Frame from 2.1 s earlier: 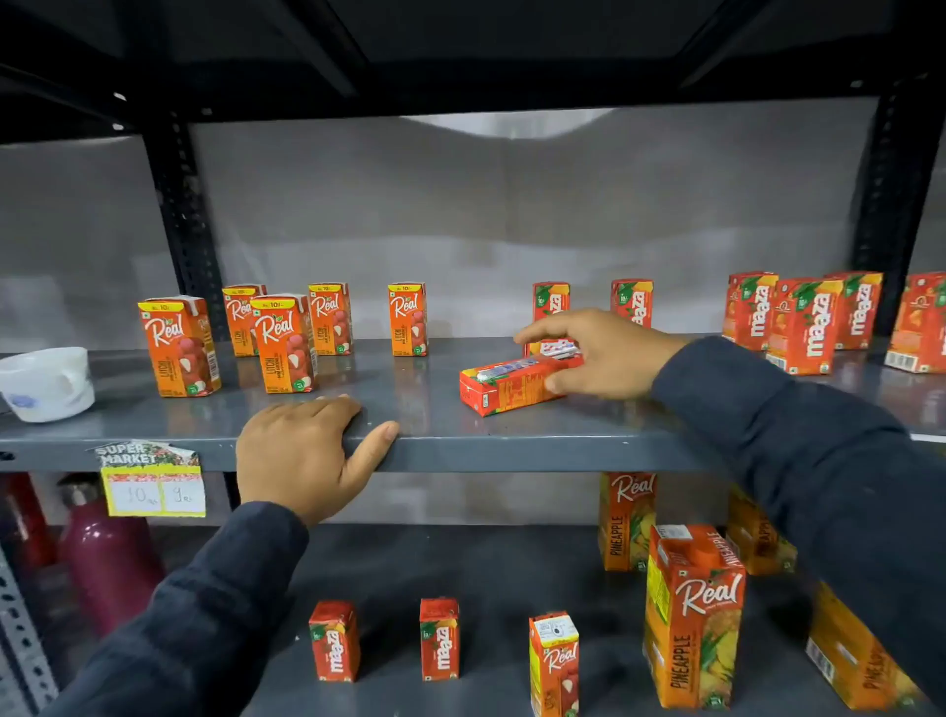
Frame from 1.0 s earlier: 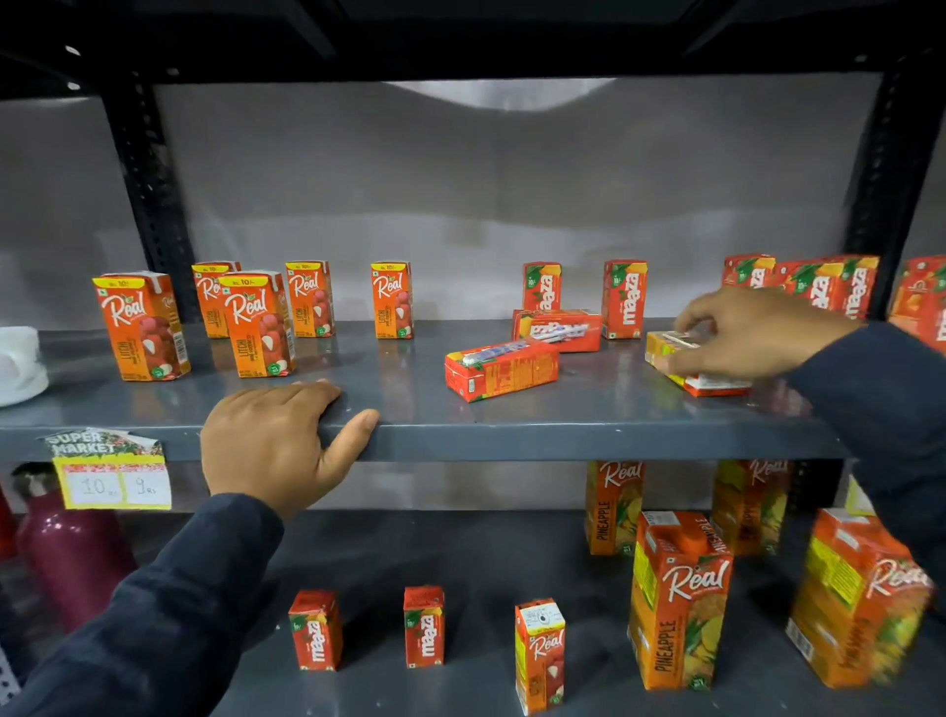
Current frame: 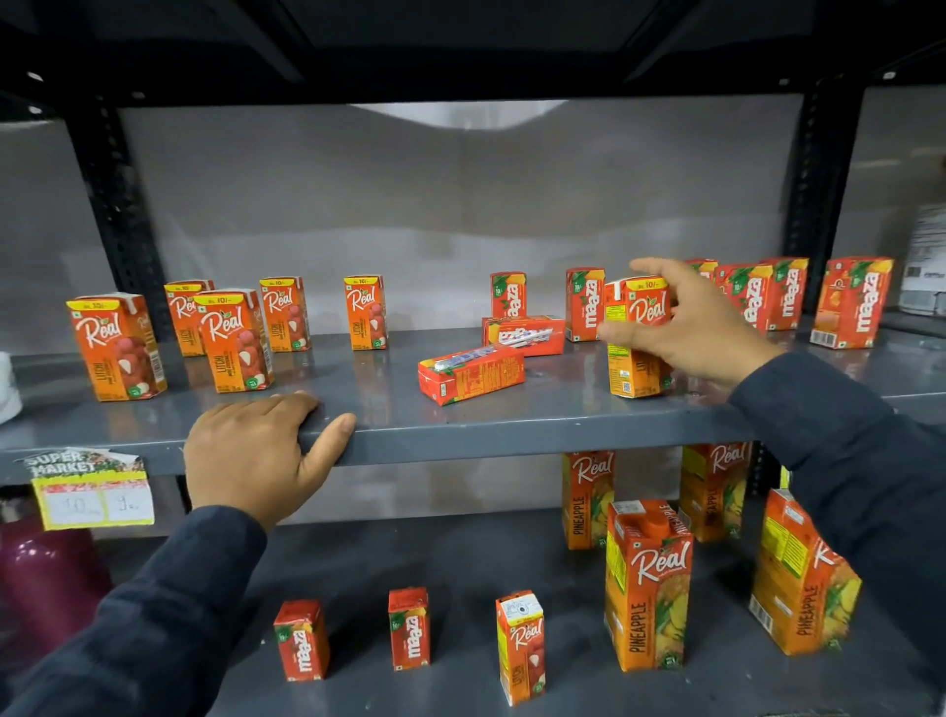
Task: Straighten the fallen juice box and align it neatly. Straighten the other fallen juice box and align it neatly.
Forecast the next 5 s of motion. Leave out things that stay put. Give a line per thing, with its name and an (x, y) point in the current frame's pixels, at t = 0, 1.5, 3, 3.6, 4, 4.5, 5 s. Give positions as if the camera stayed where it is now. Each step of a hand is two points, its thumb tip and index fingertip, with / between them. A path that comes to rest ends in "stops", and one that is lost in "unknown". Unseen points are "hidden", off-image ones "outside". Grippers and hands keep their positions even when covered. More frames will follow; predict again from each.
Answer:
orange Maaza juice box: (471, 374) (471, 374) (473, 374) (509, 274) (535, 272) (586, 289) (634, 323)
small Real litchi juice box: (639, 337) (385, 299) (350, 334) stops
right hand: (602, 334)/(627, 268) (392, 325)/(402, 312) (484, 380)/(473, 339) (529, 283)/(522, 274) (513, 328)/(514, 291) (569, 323)/(575, 289) (632, 348)/(629, 324)

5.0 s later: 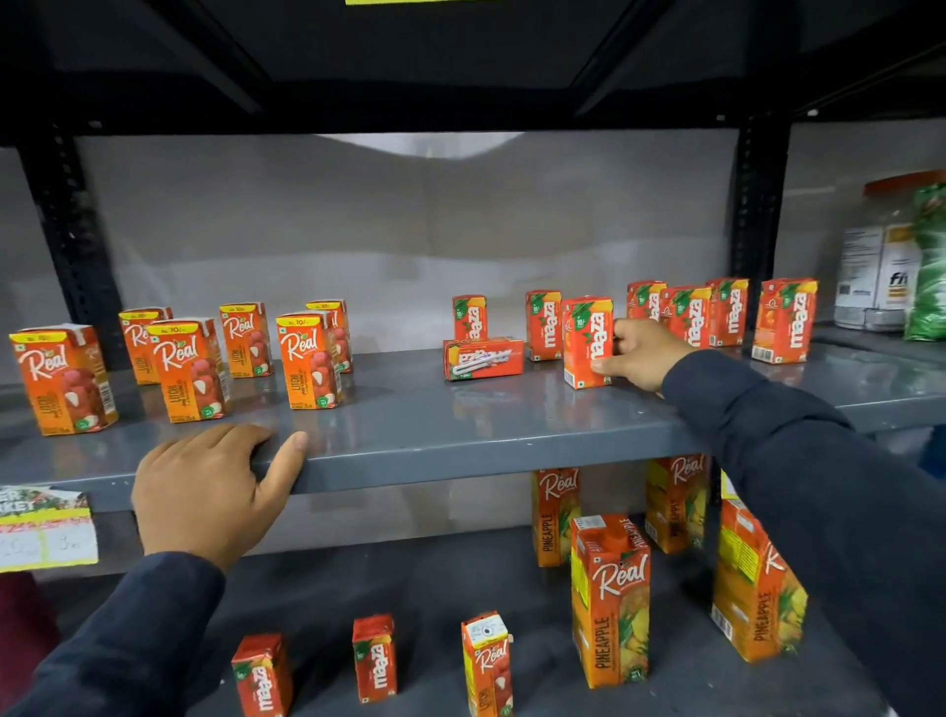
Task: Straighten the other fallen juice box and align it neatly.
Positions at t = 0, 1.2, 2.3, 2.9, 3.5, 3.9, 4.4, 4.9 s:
orange Maaza juice box: (588, 343) (582, 331) (582, 331) (582, 331) (582, 331) (582, 331) (582, 331) (565, 335)
orange Maaza juice box: (483, 359) (480, 358) (473, 316) (483, 326) (487, 348) stops
right hand: (586, 368)/(584, 344) (519, 361)/(487, 331) (474, 330)/(465, 324) (471, 352)/(469, 335) (478, 369)/(490, 351) (480, 370)/(491, 350) (524, 327)/(554, 265) (543, 377)/(581, 338)

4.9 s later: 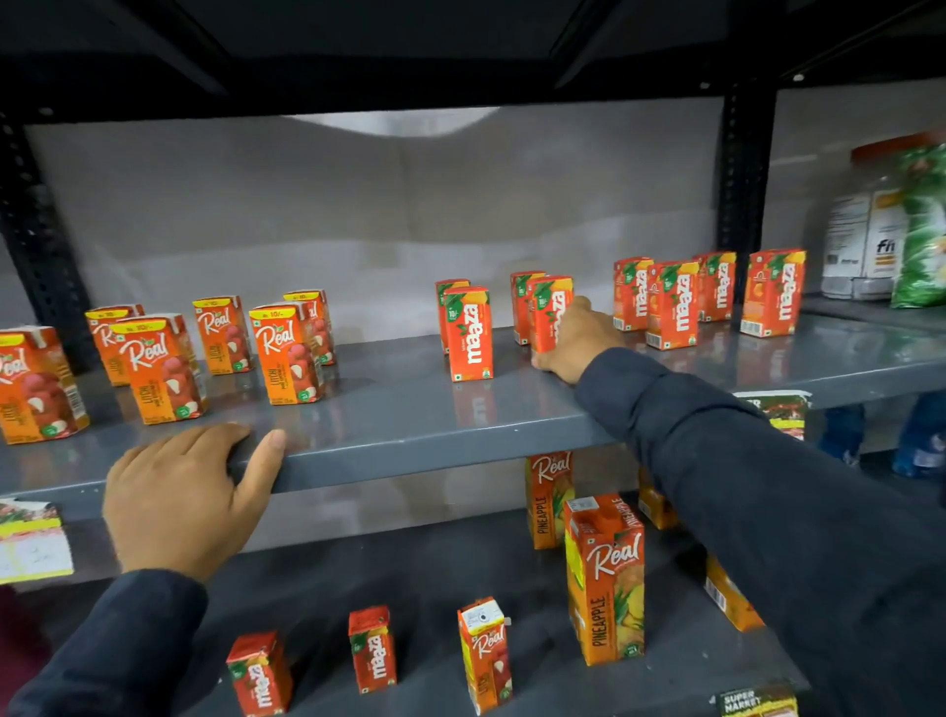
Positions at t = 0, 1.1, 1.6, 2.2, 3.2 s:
left hand: (276, 434)/(243, 454) (278, 434)/(250, 446) (273, 429)/(249, 451) (274, 437)/(246, 461) (174, 468)/(141, 465)
right hand: (531, 361)/(569, 319) (540, 360)/(579, 327) (438, 374)/(483, 333) (410, 309)/(442, 236) (286, 393)/(306, 368)

